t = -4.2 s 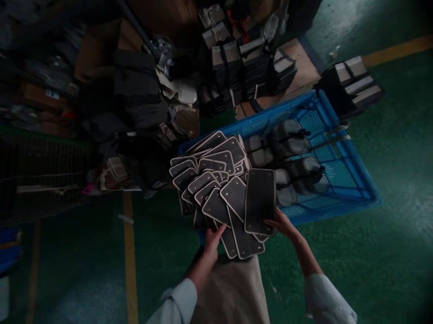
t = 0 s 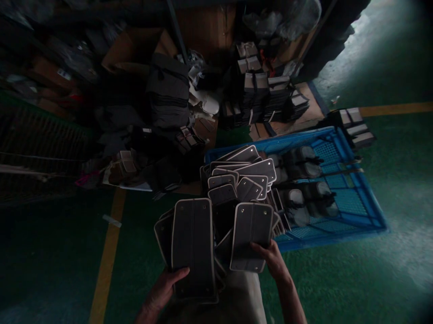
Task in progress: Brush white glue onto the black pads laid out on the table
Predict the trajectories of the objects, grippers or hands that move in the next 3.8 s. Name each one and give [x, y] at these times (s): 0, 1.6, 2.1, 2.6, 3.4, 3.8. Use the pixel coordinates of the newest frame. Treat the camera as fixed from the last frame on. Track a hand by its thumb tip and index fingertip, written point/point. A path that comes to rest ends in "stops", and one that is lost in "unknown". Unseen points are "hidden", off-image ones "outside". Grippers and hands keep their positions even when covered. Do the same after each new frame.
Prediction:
stack of black pads with light edging: [193, 249] hidden hidden outside outside outside
small bunch of black pads with light edging: [224, 216] [224, 226] [231, 237] [246, 236] [249, 225] [250, 228]
right hand: [251, 243]/[249, 236] [223, 208]/[232, 204] [241, 225]/[239, 215] [259, 222]/[253, 216] [264, 218]/[260, 214] [265, 223]/[260, 217]

